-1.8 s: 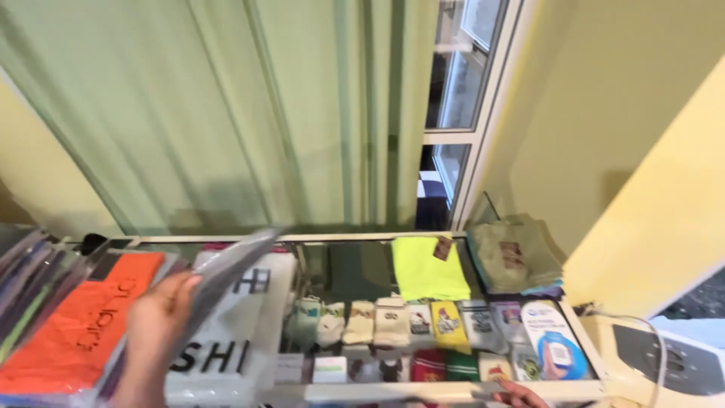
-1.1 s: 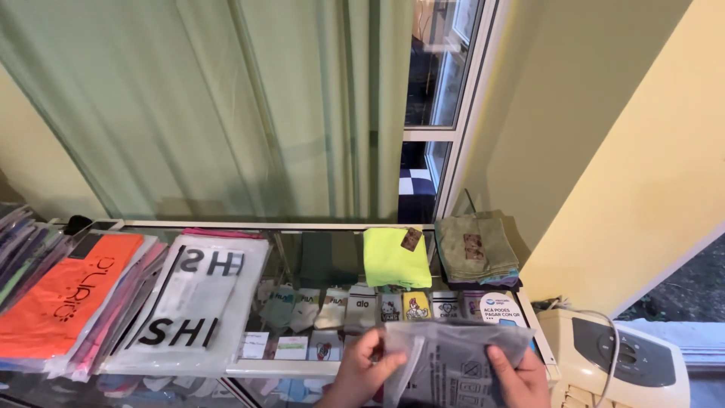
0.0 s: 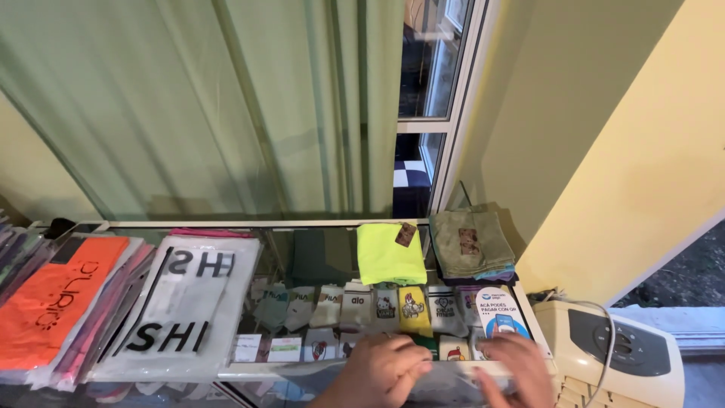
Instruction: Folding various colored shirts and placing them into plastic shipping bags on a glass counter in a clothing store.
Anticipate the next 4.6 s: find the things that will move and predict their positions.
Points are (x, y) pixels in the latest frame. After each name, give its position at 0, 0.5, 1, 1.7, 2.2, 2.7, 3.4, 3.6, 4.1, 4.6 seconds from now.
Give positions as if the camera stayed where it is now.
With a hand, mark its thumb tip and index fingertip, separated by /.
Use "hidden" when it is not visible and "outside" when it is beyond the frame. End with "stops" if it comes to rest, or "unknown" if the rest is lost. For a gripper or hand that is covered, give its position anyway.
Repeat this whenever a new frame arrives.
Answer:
gray ribbed shorts: (444, 392) (414, 392) (447, 396) (433, 352) (431, 359) (430, 367) (434, 388) (432, 398) hidden hidden
frosted plastic zip bag: (447, 383) (416, 382) (449, 383) (450, 343) (421, 377) (433, 358) (449, 372) (431, 384) (422, 393) (422, 396)
left hand: (428, 365)/(431, 363) (400, 369)/(402, 365) (355, 368)/(365, 359) (381, 327)/(381, 332) (424, 355)/(425, 353) (392, 331)/(391, 335) (379, 328)/(379, 328) (417, 348)/(422, 348) (421, 365)/(426, 363) (420, 366)/(423, 368)
right hand: (470, 373)/(478, 346) (414, 375)/(411, 358) (567, 357)/(563, 355) (560, 328)/(571, 318) (425, 370)/(428, 347) (487, 358)/(486, 347) (555, 365)/(565, 354) (464, 394)/(462, 374) (428, 401)/(414, 374) (422, 391)/(409, 404)

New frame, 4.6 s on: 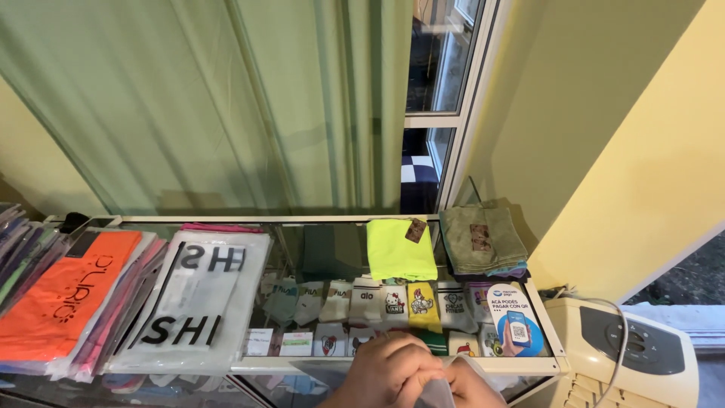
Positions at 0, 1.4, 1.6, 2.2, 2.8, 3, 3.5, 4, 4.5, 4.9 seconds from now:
gray ribbed shorts: hidden (573, 291) (517, 282) (460, 322) stops
frosted plastic zip bag: (437, 393) (359, 394) (365, 372) (343, 360) (417, 383) (431, 391) (450, 399) (467, 389) (479, 374) (347, 362)
left hand: (436, 363)/(439, 365) (358, 345)/(352, 348) (330, 336)/(331, 334) (287, 329)/(287, 320) (435, 356)/(443, 336) (453, 359)/(462, 352) (459, 365)/(457, 364) (435, 362)/(439, 355) (346, 324)/(349, 315) (267, 298)/(269, 299)
right hand: (436, 389)/(423, 401) (669, 271)/(640, 270) (547, 285)/(546, 277) (428, 376)/(424, 358) (464, 363)/(463, 354) (471, 365)/(468, 357) (472, 365)/(470, 364) (519, 369)/(515, 368) (633, 357)/(635, 355) (511, 337)/(514, 306)

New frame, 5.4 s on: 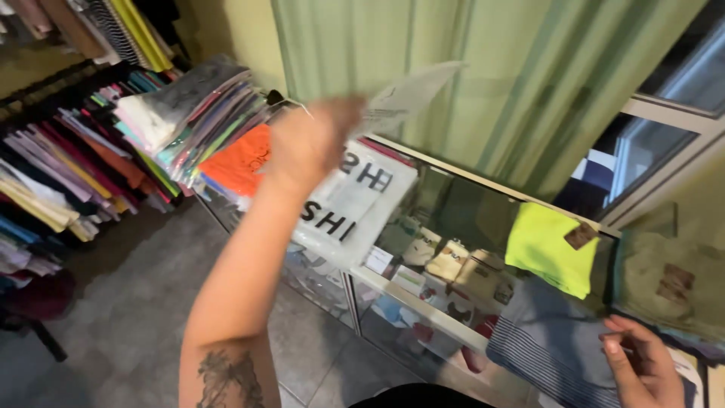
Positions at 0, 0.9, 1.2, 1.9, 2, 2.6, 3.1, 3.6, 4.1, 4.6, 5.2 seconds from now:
frosted plastic zip bag: (391, 108) (360, 198) (343, 201) (351, 200) (353, 199) (345, 201) (343, 197) (344, 200) stops
left hand: (348, 112)/(353, 104) (351, 264)/(360, 248) (337, 267)/(348, 251) (349, 240)/(341, 220) (352, 219)/(340, 201) (352, 202)/(333, 179) (350, 201)/(330, 179) (351, 203)/(331, 180) (363, 251)/(361, 235) (496, 335)/(499, 320) outside/(618, 397)
right hand: (607, 339)/(614, 322) (516, 324)/(516, 308) (519, 327)/(514, 315) (410, 248)/(406, 236) (376, 217)/(374, 207) (337, 185)/(342, 159) (328, 181)/(336, 159) (329, 183)/(335, 162) (383, 254)/(381, 235) (566, 379)/(580, 367) (659, 400)/(656, 397)

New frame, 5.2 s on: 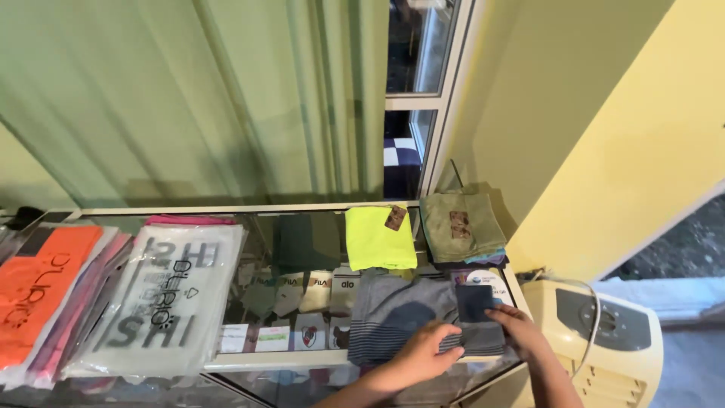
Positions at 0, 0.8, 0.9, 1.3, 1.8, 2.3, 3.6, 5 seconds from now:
gray ribbed shorts: (421, 315) (418, 320) (413, 326) (402, 325) (397, 325) (402, 326) (407, 330) (423, 296)
left hand: (460, 348)/(458, 329) (409, 286)/(402, 276) (411, 295)/(403, 281) (397, 280)/(398, 291) (403, 286)/(402, 302) (399, 287)/(400, 303) (422, 311)/(417, 332) (363, 241)/(357, 250)
right hand: (485, 310)/(485, 309) (464, 314)/(444, 289) (460, 314)/(439, 291) (445, 320)/(431, 321) (428, 325)/(420, 321) (432, 342)/(429, 333) (452, 373)/(442, 355) (487, 248)/(495, 245)

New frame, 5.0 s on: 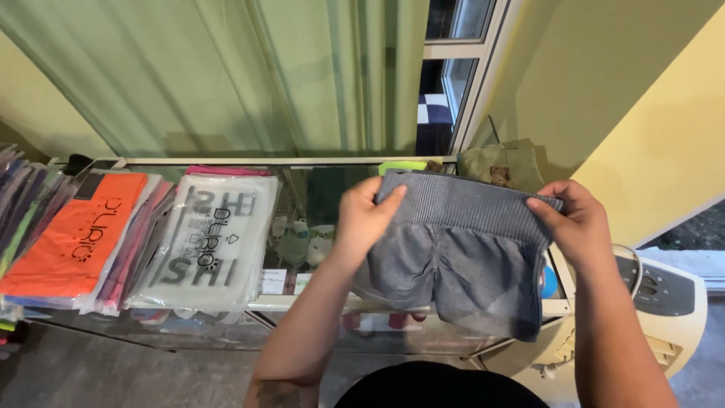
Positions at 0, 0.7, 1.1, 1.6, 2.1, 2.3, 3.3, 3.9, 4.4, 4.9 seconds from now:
gray ribbed shorts: (459, 249) (456, 230) (425, 226) (413, 277) (422, 270) (422, 262) (390, 263) (344, 229) (346, 191) (345, 186)
left hand: (402, 190)/(396, 199) (424, 212)/(388, 172) (422, 183)/(414, 171) (389, 330)/(402, 327) (404, 283)/(392, 273) (401, 272)/(389, 269) (371, 258)/(355, 251) (336, 215)/(326, 201) (323, 195)/(321, 214) (335, 191)/(326, 191)
right hand: (532, 202)/(541, 199) (486, 200)/(505, 146) (463, 191)/(470, 182) (463, 350)/(439, 338) (460, 257)/(465, 261) (442, 261)/(446, 254) (417, 253)/(429, 233) (376, 232)/(383, 219) (363, 195)/(383, 192) (364, 177)/(372, 165)

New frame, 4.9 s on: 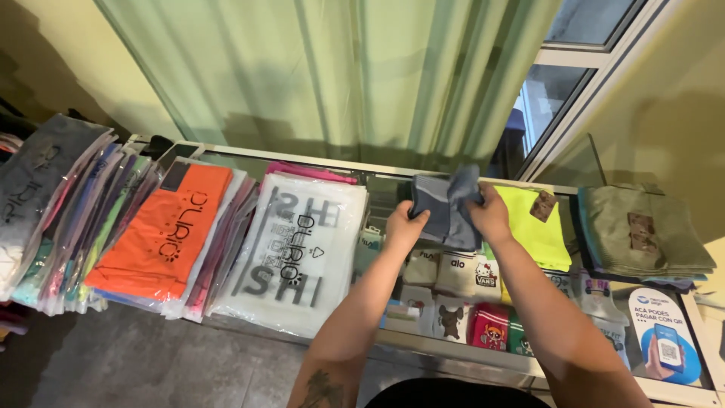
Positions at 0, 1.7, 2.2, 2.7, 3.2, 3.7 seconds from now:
orange garment in plastic bag: (164, 229) (164, 229) (165, 232) (181, 221) (466, 341) (559, 367)
left hand: (430, 214)/(416, 209) (459, 249)/(449, 222) (201, 255)/(186, 254) (175, 212)/(172, 224) (454, 278)/(454, 281) (501, 329)/(531, 316)
right hand: (467, 203)/(475, 189) (488, 233)/(509, 214) unknown

